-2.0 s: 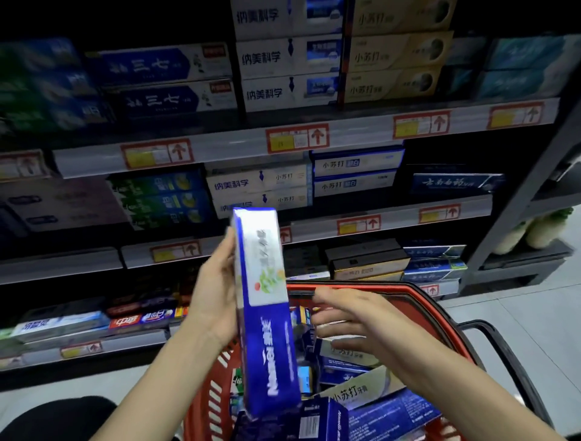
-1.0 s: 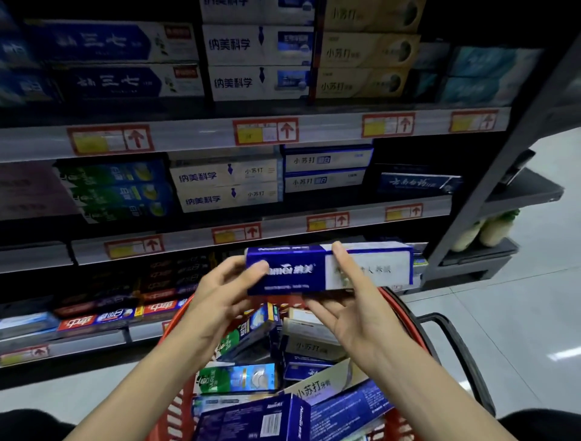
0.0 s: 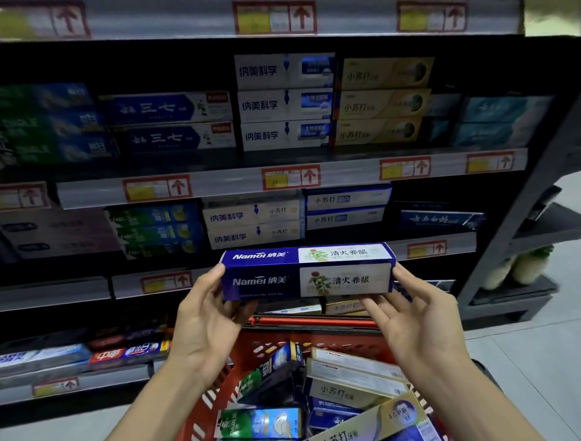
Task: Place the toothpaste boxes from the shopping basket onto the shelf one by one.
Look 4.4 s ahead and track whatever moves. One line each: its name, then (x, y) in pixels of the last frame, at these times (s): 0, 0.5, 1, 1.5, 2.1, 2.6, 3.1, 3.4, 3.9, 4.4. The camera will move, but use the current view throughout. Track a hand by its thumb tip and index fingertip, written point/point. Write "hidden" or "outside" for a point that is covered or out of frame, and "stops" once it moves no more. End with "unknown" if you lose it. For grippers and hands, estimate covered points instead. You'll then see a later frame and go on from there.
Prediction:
blue and white Namei toothpaste box: (307, 271) (319, 255) (316, 149) outside outside outside outside outside hidden hidden
left hand: (226, 270)/(236, 259) (224, 274)/(233, 255) (189, 178)/(186, 175) outside outside outside outside outside (320, 299)/(323, 308) (310, 354)/(314, 363)
right hand: (391, 275)/(384, 259) (413, 245)/(397, 243) (418, 141)/(409, 136) outside outside outside outside outside (356, 348)/(353, 311) outside

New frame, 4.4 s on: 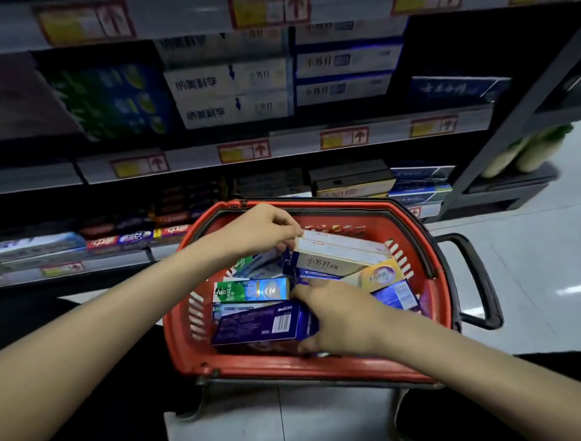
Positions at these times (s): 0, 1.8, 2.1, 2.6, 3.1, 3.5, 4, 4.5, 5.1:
blue and white Namei toothpaste box: (265, 325) hidden (308, 142) (311, 140) (308, 140) (312, 139) (327, 135) (327, 136) (337, 146)

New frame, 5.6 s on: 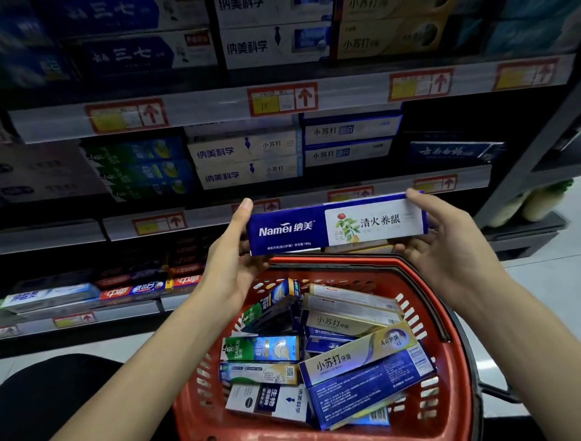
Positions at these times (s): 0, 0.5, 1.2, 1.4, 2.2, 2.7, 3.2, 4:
blue and white Namei toothpaste box: (337, 225) (342, 208) (377, 0) hidden hidden outside hidden hidden
left hand: (251, 207)/(261, 221) (250, 197)/(261, 208) (194, 40)/(188, 40) outside outside outside unknown
right hand: (408, 191)/(398, 201) (414, 188)/(408, 201) (474, 59)/(458, 74) outside outside outside outside (350, 284)/(351, 265)

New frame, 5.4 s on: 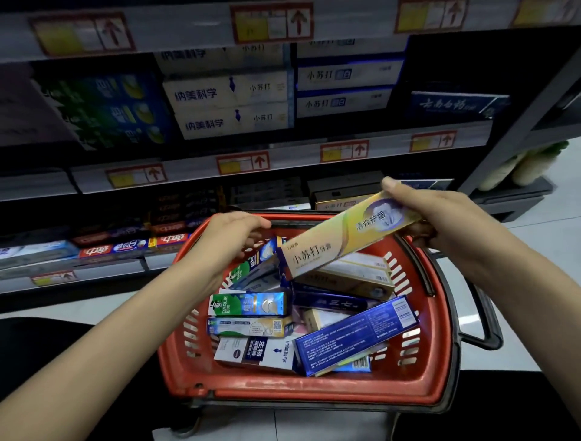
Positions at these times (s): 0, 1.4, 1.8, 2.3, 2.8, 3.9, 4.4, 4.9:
yellow baking soda toothpaste box: (350, 233) (333, 198) (329, 203) (329, 189) (328, 188) hidden outside outside
left hand: (260, 219)/(269, 224) (256, 201)/(274, 178) (253, 221)/(274, 184) (251, 187)/(269, 186) (237, 163)/(274, 181) unknown
right hand: (382, 181)/(375, 212) (402, 204)/(388, 179) (401, 210)/(390, 187) (397, 179)/(385, 172) (397, 162)/(378, 184) unknown

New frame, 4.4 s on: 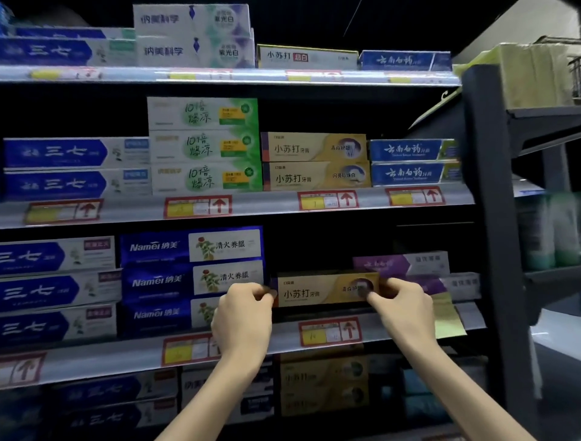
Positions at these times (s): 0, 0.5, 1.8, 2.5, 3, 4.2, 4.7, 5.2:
left hand: (266, 289)/(273, 292) (266, 298)/(265, 304) outside outside outside outside outside outside
right hand: (366, 290)/(368, 293) (379, 294)/(383, 287) outside outside outside outside outside outside

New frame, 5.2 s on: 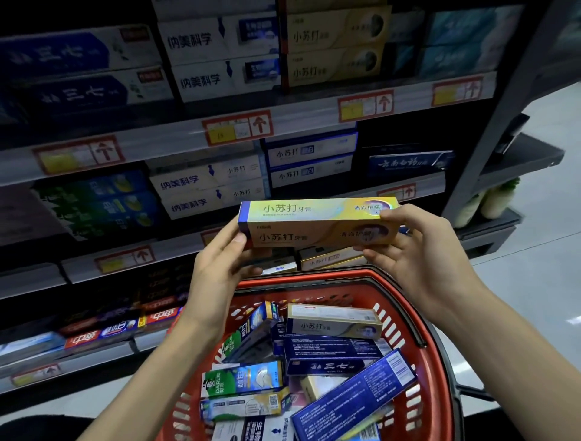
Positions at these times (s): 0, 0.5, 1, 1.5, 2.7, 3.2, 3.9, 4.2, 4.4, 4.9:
yellow baking soda toothpaste box: (319, 223) (376, 202) (414, 151) outside outside outside outside outside hidden hidden
left hand: (241, 238)/(252, 213) (296, 213)/(305, 210) (307, 145)/(315, 145) outside outside outside outside (222, 158)/(239, 169) (263, 258)/(272, 262) (272, 308)/(273, 306)
right hand: (383, 214)/(372, 213) (441, 204)/(430, 203) (499, 164)/(482, 154) outside outside outside outside (332, 135)/(317, 104) (340, 250)/(328, 232) (344, 327)/(339, 304)

